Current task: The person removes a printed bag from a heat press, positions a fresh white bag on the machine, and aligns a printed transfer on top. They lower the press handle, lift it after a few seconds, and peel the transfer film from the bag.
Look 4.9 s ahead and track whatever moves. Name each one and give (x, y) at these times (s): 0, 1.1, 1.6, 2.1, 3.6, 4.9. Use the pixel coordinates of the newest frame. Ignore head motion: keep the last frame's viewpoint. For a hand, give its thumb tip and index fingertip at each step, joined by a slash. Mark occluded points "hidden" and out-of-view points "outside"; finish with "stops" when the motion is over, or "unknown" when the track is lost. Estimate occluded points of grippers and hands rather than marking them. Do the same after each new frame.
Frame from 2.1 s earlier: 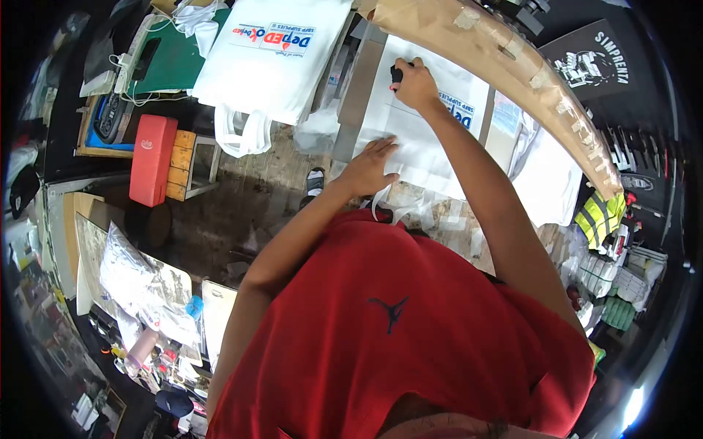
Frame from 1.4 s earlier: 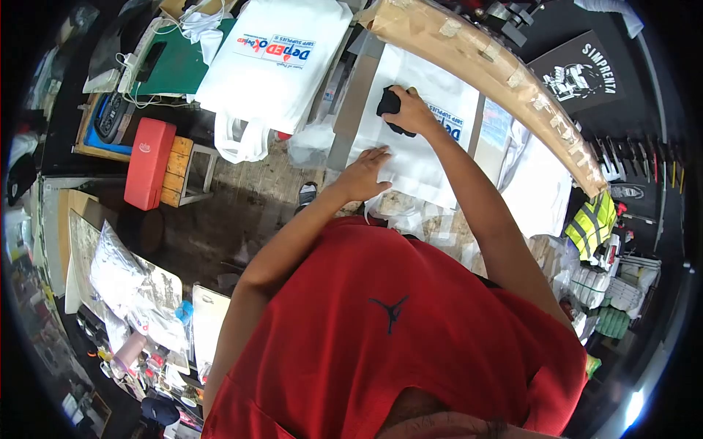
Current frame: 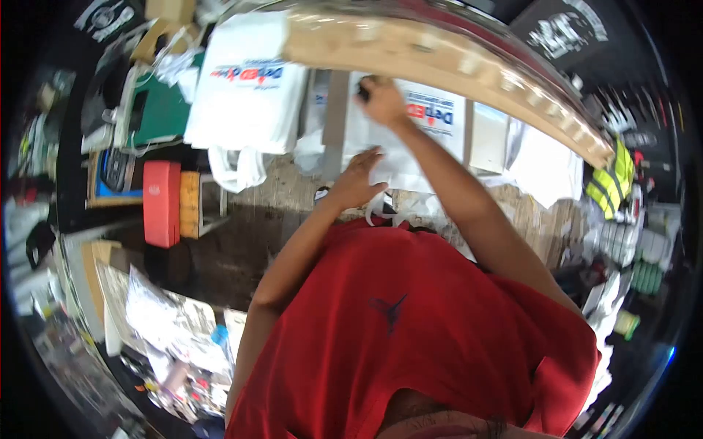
black cloth: (365, 91) (390, 99) (405, 99) (487, 234) (491, 144) (491, 144)
white tote bag with printed logo: (404, 132) (408, 132) (408, 132) (408, 132) (246, 83) (257, 92)
left hand: (385, 184)/(383, 153) (367, 132)/(364, 113) (370, 136)/(365, 119) (343, 184)/(343, 183) (207, 135)/(204, 136) (379, 140)/(371, 117)
right hand: (358, 94)/(362, 79) (384, 113)/(385, 98) (402, 107)/(404, 100) (484, 221)/(486, 220) (453, 200)/(455, 205) (454, 252)/(445, 258)

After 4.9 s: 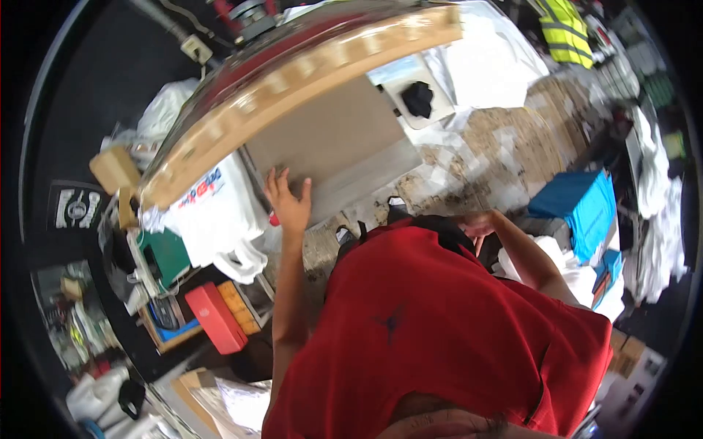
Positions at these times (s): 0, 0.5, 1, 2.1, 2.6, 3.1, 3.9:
white tote bag: (489, 60) (489, 60) (489, 60) (490, 62) (490, 59) (480, 51) (398, 159)
right hand: (451, 216)/(452, 224) (475, 218)/(478, 225) (475, 135)/(474, 123) (480, 97)/(478, 97) (502, 84)/(499, 83) (531, 39)/(528, 34) (410, 91)/(399, 84)

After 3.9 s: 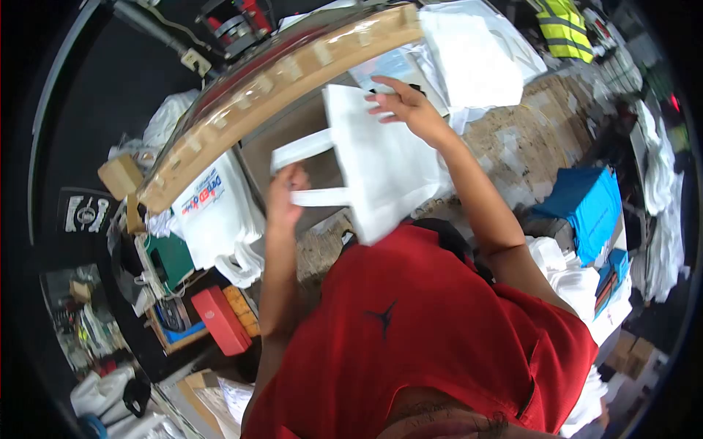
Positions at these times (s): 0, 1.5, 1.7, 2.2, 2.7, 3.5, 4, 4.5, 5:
white tote bag: (379, 162) (314, 164) (297, 174) (286, 199) (320, 162) (318, 160) stops
left hand: (295, 163)/(303, 164) (297, 226)/(298, 225) (280, 227)/(274, 217) (368, 251)/(342, 216) (356, 215)/(340, 201) (297, 223)/(305, 226) (301, 221)/(296, 225) (301, 220)/(296, 224) (323, 172)/(312, 155)
right hand: (385, 95)/(376, 89) (364, 165)/(373, 161) (352, 165)/(361, 141) (326, 165)/(324, 153) (372, 147)/(371, 138) (376, 146)/(380, 137) (373, 141)/(380, 136) (372, 142)/(381, 135) (329, 162)/(319, 145)

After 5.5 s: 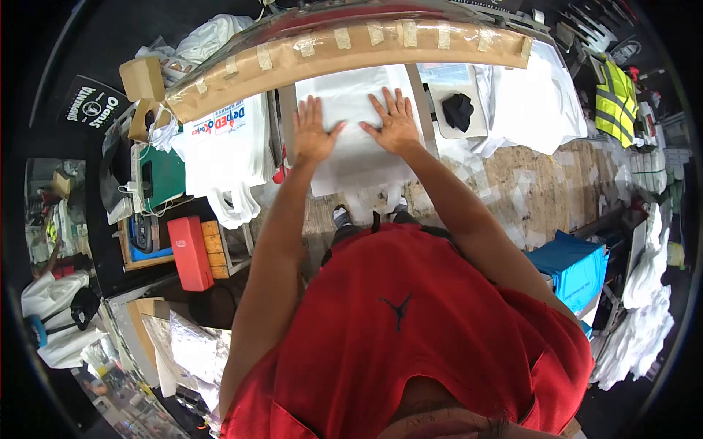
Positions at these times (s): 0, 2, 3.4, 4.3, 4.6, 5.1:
white tote bag: (357, 126) (366, 140) stops
printed transfer film: (445, 74) hidden (437, 57) (349, 78) (348, 86) (408, 55)
red heat press top with handle: (346, 27) (375, 75) (363, 86) (339, 74) (332, 85) (354, 74)
right hand: (363, 122)/(372, 91) (480, 182)/(477, 179) (447, 61)/(459, 63) (374, 132)/(376, 119) (376, 119)/(380, 114) (508, 77)/(509, 53)

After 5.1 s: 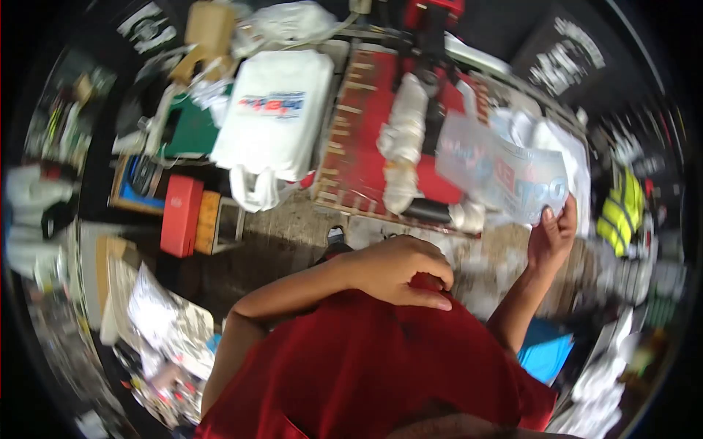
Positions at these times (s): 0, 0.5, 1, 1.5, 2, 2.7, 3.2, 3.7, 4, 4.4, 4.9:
printed transfer film: (502, 170) (503, 291) (527, 283) (514, 282) (489, 281) (428, 234) (405, 173) (401, 170) (402, 170) (400, 170) (410, 173)
left hand: (441, 297)/(441, 285) (471, 238)/(481, 256) (483, 266)/(488, 260) (465, 284)/(478, 279) (436, 281)/(447, 278) (390, 227)/(394, 221) (372, 144)/(371, 147) (369, 135)/(353, 133) (371, 134)/(355, 124) (363, 130)/(352, 124) (388, 161)/(384, 144)
right hand: (550, 206)/(557, 186) (552, 279)/(549, 275) (558, 307)/(559, 291) (544, 315)/(547, 313) (524, 310)/(527, 307) (467, 242)/(470, 234) (442, 169)/(451, 163) (446, 151)/(457, 155) (451, 149)/(458, 145) (450, 153)/(456, 147) (456, 227)/(456, 238)

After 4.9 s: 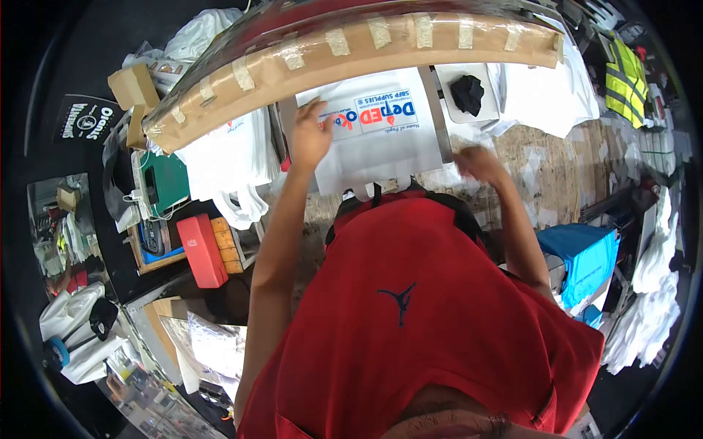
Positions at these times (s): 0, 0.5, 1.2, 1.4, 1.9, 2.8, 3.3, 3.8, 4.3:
printed transfer film: (368, 114) (372, 115) (362, 114) (360, 95) (364, 97) stops
left hand: (336, 113)/(323, 99) (368, 123)/(335, 90) (380, 155)/(352, 125) (383, 144)/(355, 114) (382, 141)/(354, 111) unknown
right hand: (450, 150)/(456, 162) (455, 220)/(464, 217) (404, 110)/(417, 99) (403, 95)/(415, 83) (404, 94)/(416, 81) (392, 133)/(407, 104) (393, 132)/(407, 103) unknown

